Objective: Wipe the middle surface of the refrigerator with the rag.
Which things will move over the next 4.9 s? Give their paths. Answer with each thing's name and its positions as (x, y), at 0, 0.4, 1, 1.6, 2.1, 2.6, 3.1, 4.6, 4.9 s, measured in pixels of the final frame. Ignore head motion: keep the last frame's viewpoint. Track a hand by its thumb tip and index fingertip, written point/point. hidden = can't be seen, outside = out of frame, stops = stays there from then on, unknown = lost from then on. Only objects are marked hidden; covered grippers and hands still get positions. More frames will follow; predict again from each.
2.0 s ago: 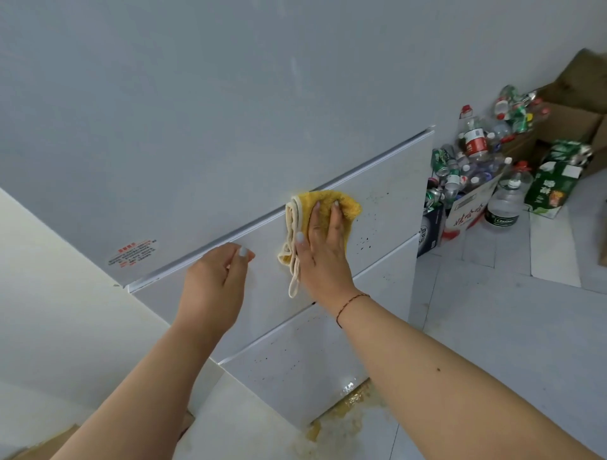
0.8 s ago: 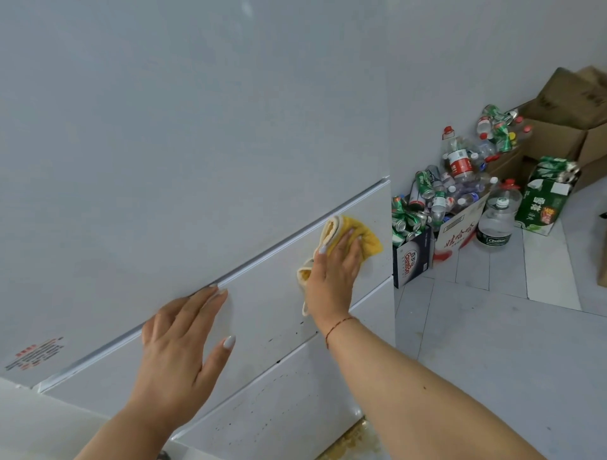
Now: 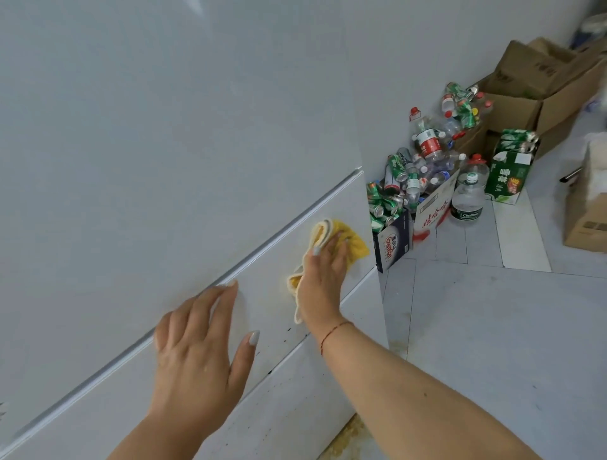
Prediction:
yellow rag with white trim: (328, 248) (352, 207) (353, 214) (340, 260) (339, 281) (315, 252) (274, 320) (279, 311) (255, 377)
left hand: (248, 324)/(229, 291) (286, 280)/(281, 258) (282, 290)/(289, 295) (282, 301)/(291, 310) (255, 320)/(267, 328) (234, 333)/(245, 346) (194, 380)/(209, 385) outside outside
right hand: (314, 250)/(335, 232) (340, 214)/(362, 192) (336, 217)/(361, 193) (332, 248)/(356, 244) (345, 262)/(342, 270) (301, 252)/(331, 241) (286, 294)/(282, 307) (250, 317)/(290, 296) (263, 338)/(257, 355)

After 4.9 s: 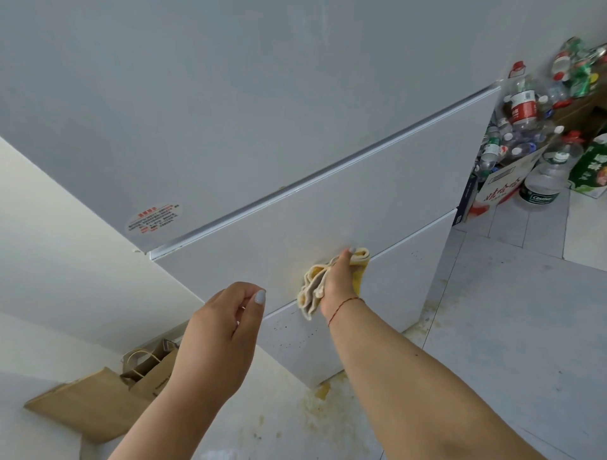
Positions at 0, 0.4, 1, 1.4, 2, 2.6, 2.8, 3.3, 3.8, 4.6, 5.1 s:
yellow rag with white trim: (328, 275) (324, 260) (287, 286) (330, 244) (251, 308) (297, 289) (248, 310) (188, 284) (260, 303) (244, 408) (260, 441)
left hand: (256, 288)/(264, 302) (262, 283)/(272, 293) (230, 287)/(238, 295) (212, 285)/(218, 298) (200, 278)/(208, 268) (199, 285)/(208, 290) (174, 294)/(187, 298) (101, 306)/(139, 325) (186, 301)/(213, 326) (210, 379)/(217, 398) (246, 395)/(218, 404)
right hand: (345, 242)/(329, 259) (348, 227)/(339, 243) (320, 245)/(295, 262) (359, 227)/(340, 223) (282, 285)/(252, 288) (325, 266)/(304, 265) (282, 278)/(257, 288) (258, 232)/(193, 244) (331, 257)/(261, 263) (340, 400)/(313, 392) (302, 407)/(318, 402)

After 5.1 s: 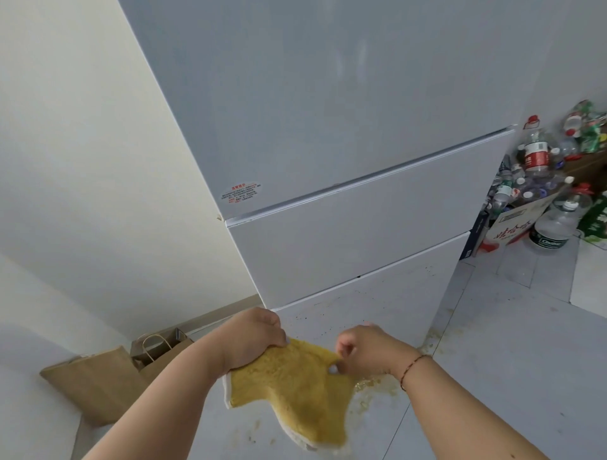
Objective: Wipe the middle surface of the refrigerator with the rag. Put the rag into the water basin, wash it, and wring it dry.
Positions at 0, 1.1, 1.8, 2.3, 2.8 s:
yellow rag with white trim: (296, 384) (311, 237) (165, 371) outside outside
left hand: (291, 341)/(271, 342) (228, 296)/(244, 303) (98, 391)/(110, 407) outside outside
right hand: (328, 370)/(342, 366) (299, 224)/(320, 219) (195, 320)/(160, 343) (102, 413)/outside outside

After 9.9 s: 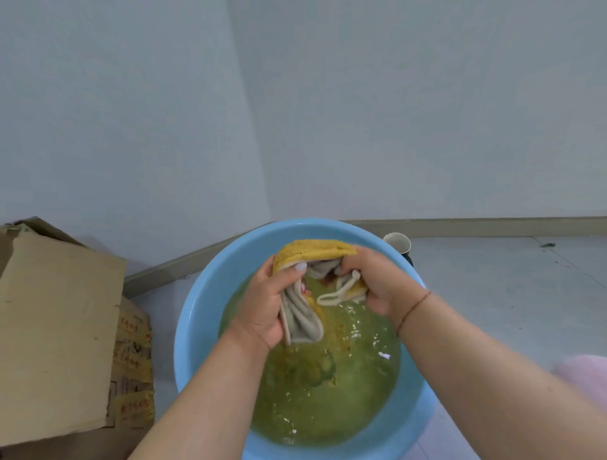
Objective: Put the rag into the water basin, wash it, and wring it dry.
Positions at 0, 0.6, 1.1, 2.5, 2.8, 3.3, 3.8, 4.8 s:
yellow rag with white trim: (308, 270) (308, 287) (308, 301) (311, 293) (309, 293) (339, 232) (318, 273) (332, 248)
left hand: (308, 266)/(310, 255) (276, 253)/(289, 259) (314, 267)/(310, 269) (304, 263)/(307, 267) (301, 253)/(310, 274) (312, 136)/(352, 158) (331, 229)/(325, 241) (342, 210)/(328, 228)

